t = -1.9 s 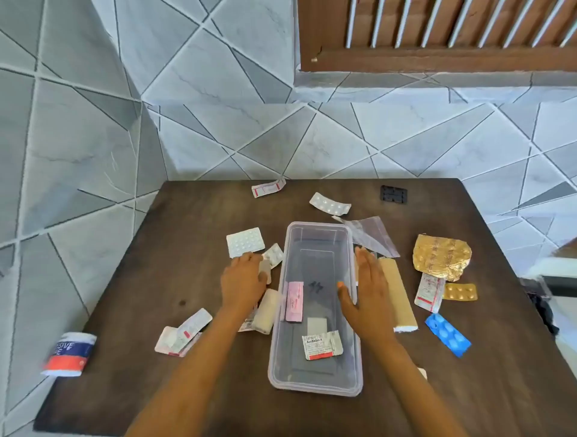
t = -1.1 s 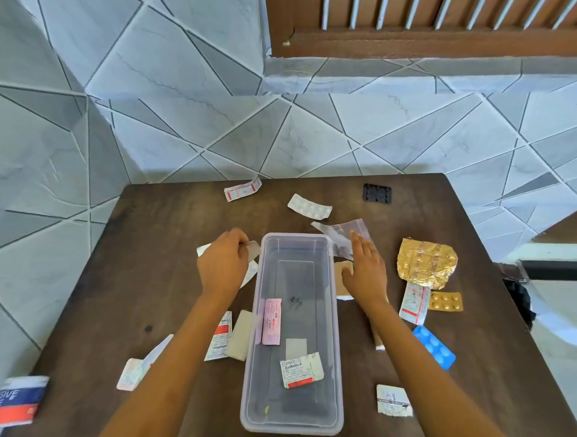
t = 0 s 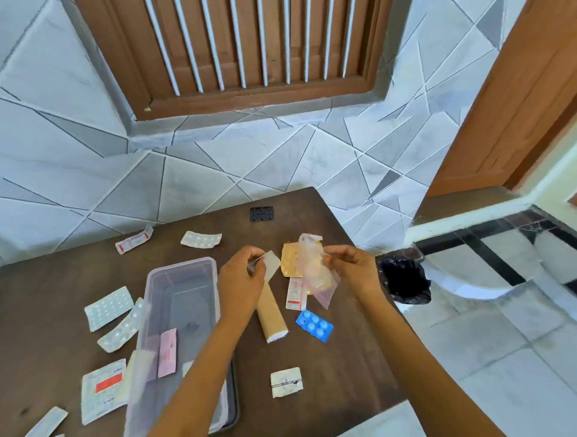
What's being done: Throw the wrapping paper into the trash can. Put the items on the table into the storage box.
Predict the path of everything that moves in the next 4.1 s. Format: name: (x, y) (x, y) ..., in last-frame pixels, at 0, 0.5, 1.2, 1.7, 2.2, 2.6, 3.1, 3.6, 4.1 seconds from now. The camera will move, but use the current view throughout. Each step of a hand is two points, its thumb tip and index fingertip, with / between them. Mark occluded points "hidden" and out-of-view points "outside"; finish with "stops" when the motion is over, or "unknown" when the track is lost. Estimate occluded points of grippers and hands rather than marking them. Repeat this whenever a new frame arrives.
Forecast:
small beige wrapping paper: (269, 265) (450, 271) (428, 235) (397, 278) (389, 280) hidden hidden hidden hidden
clear plastic wrapper: (316, 269) (505, 274) (459, 229) (412, 270) (404, 279) (429, 240) hidden hidden hidden
left hand: (263, 258)/(263, 253) (443, 263)/(443, 260) (421, 238)/(425, 235) (396, 281)/(392, 278) (396, 283)/(390, 280) (425, 242)/(415, 234) (485, 242)/(461, 224) (507, 331)/(464, 314) outside
right hand: (327, 261)/(322, 254) (505, 273)/(505, 262) (462, 238)/(460, 231) (415, 277)/(409, 275) (407, 284)/(405, 280) (445, 238)/(441, 232) (506, 237)/(494, 220) (517, 296)/(489, 261) outside/(373, 386)

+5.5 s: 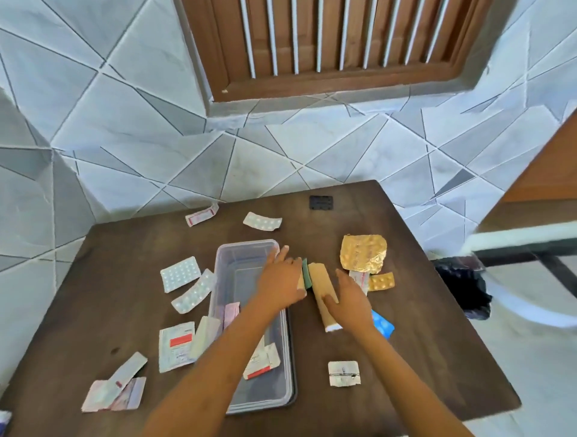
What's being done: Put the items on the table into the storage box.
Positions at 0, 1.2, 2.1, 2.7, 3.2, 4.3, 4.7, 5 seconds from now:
short tan bandage roll: (300, 281) (240, 253) (257, 260) (247, 261) stops
long tan bandage roll: (324, 296) (252, 251) (272, 267) (270, 278) (271, 272) stops
green blister pack: (307, 273) (307, 273) (307, 273) (307, 273) hidden (220, 276) (234, 278) (236, 281)
white pill strip with red stripe: (360, 280) (360, 280) (360, 280) (360, 280) (356, 284) (243, 278) (250, 287) (255, 300)
left hand: (306, 290)/(300, 256) (233, 274)/(250, 247) (246, 261)/(252, 249) (227, 275)/(233, 263) (325, 283)/(319, 263) (215, 267)/(220, 256) (227, 267)/(235, 260) (243, 282)/(243, 274)
right hand: (324, 293)/(336, 268) (257, 260)/(257, 252) (258, 281)/(265, 257) (267, 297)/(280, 264) (349, 291)/(367, 286) (246, 278)/(239, 275) (249, 303)/(250, 293) (276, 299)/(281, 265)

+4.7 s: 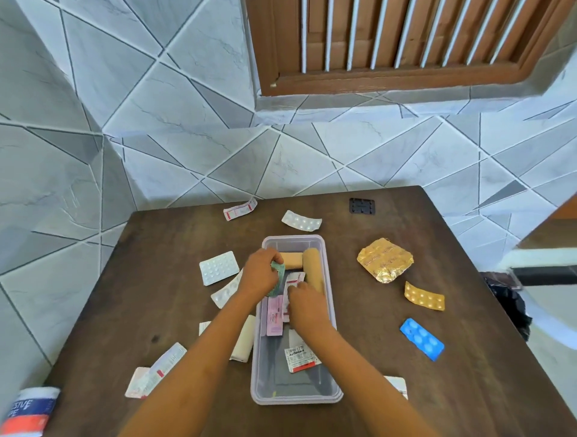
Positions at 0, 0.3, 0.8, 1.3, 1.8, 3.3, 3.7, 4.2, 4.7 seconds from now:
white pill strip with red stripe: (292, 288) (298, 301) stops
large gold foil pill pack: (385, 259) (385, 259) (392, 257) (400, 261) (304, 289) (292, 359) stops
small white pill packet: (398, 387) (398, 387) (398, 387) (398, 387) (398, 387) (401, 392) (374, 328) hidden hidden
blue blister pack: (422, 339) (422, 339) (422, 339) (422, 339) (422, 339) (419, 335) (413, 329) (297, 331) (290, 310)
left hand: (271, 266)/(279, 260) (285, 283)/(284, 274) (385, 269)/(364, 255) (389, 278)/(381, 250) (295, 312)/(289, 271) (396, 396)/(396, 364) (372, 318)/(374, 316) (271, 306)/(278, 301) (271, 321)/(272, 301)
right hand: (291, 305)/(291, 295) (321, 304)/(327, 269) (390, 313)/(405, 299) (397, 315)/(413, 294) (330, 301)/(337, 275) (424, 345)/(431, 329) (416, 340)/(424, 339) (303, 326)/(301, 325) (305, 335)/(296, 309)

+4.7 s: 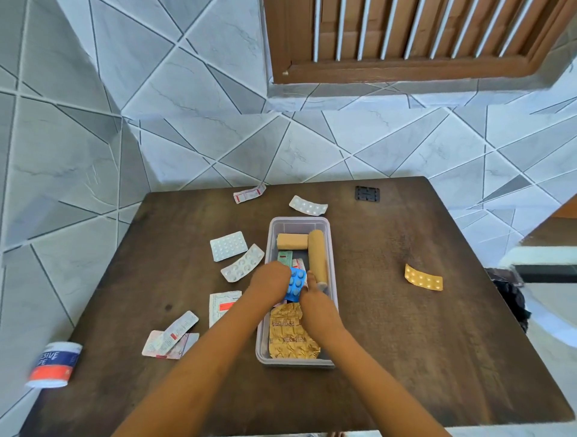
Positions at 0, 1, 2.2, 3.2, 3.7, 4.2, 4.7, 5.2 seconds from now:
small orange blister pack: (424, 278) (406, 267) (297, 255) stops
narrow white medicine strip: (177, 331) (177, 331) (183, 326) (279, 299) (293, 332) (288, 332) (283, 332) (278, 332)
white sachet with red label: (224, 307) (224, 307) (219, 312) (313, 333) stops
pink and white medicine strip: (170, 346) (170, 346) (170, 346) (170, 346) (170, 346) (182, 343) (186, 292) (285, 255)
cream gauze roll: (249, 309) (249, 309) (249, 309) (249, 309) (249, 309) (231, 312) (229, 293) (302, 290)
left hand: (277, 293)/(278, 276) (395, 262)/(400, 254) (174, 320)/(173, 311) (273, 304)/(281, 283) (275, 334)/(283, 324) (170, 353)/(175, 315) (169, 301)/(169, 315) (277, 266)/(282, 261)
right hand: (309, 307)/(301, 284) (424, 280)/(426, 259) (213, 302)/(212, 284) (307, 320)/(306, 295) (313, 317)/(306, 305) (218, 315)/(217, 283) (213, 311)/(223, 272) (295, 306)/(298, 268)

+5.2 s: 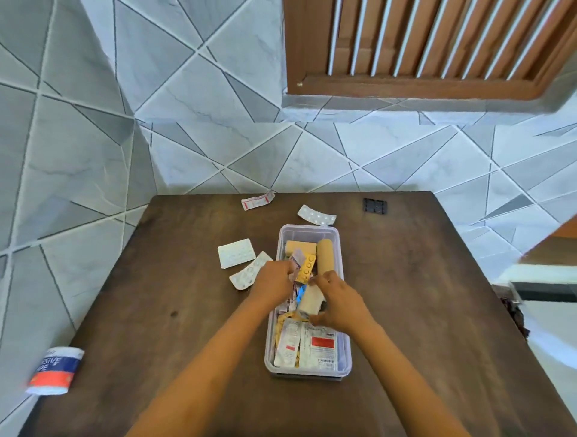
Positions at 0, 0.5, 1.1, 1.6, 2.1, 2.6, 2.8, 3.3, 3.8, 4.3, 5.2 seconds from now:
pink and white medicine strip: (294, 265) (304, 265) (295, 276) (305, 278) stops
cream gauze roll: (311, 301) (317, 304) (325, 317) (329, 312) stops
white rectangular blister pack: (236, 253) (236, 253) (236, 253) (239, 251) (234, 257) (264, 252) (263, 261) (292, 347) stops
curved silver blister strip: (250, 271) (250, 271) (250, 271) (243, 276) (242, 255) (300, 264) (292, 270) stops
adhesive tape roll: (55, 370) (55, 370) (55, 370) (55, 370) (55, 370) (55, 370) (55, 370) (55, 370) (55, 370) (32, 388) (299, 313)
left hand: (288, 276)/(293, 271) (292, 285)/(295, 272) (286, 270)/(290, 266) (234, 254)/(232, 237) (224, 252)/(224, 246) (251, 249)/(250, 243) (252, 258)/(251, 250) (291, 323)/(304, 317) (293, 321)/(299, 308) (82, 345)/(66, 333) (308, 324)/(301, 300)
right hand: (305, 318)/(309, 279) (314, 322)/(311, 283) (311, 313)/(311, 289) (253, 269)/(253, 246) (244, 247)/(249, 246) (295, 264)/(308, 246) (291, 274)/(295, 253) (336, 289)/(342, 263) (337, 291)/(343, 264) (232, 298)/(242, 268) (339, 314)/(343, 286)

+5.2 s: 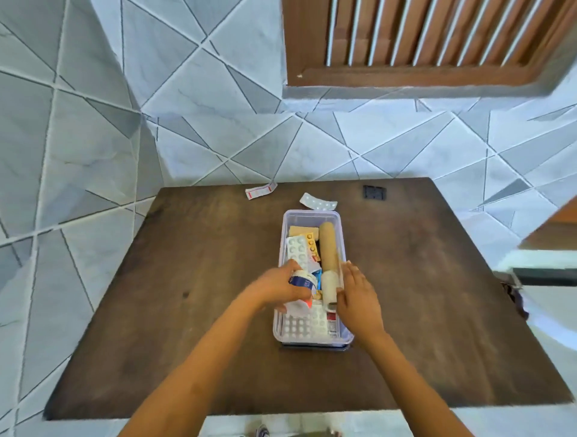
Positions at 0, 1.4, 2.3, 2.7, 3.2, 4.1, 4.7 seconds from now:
adhesive tape roll: (302, 288) (320, 321) (328, 328) stops
bent red-printed foil pill strip: (261, 191) (261, 191) (261, 191) (268, 186) (272, 188) (296, 252) (296, 243)
silver blister strip with white pills: (318, 203) (318, 203) (318, 203) (311, 202) (317, 193) (312, 248) (313, 248)
left hand: (310, 295)/(304, 276) (324, 312)/(317, 304) (276, 191)/(275, 189) (265, 193)/(266, 183) (268, 186)/(268, 194) (288, 246)/(291, 239) (299, 267)/(298, 263)
right hand: (340, 289)/(343, 263) (345, 281)/(345, 260) (336, 198)/(336, 193) (313, 205)/(323, 193) (322, 195)/(326, 191) (316, 255)/(313, 240) (338, 252)/(337, 228)

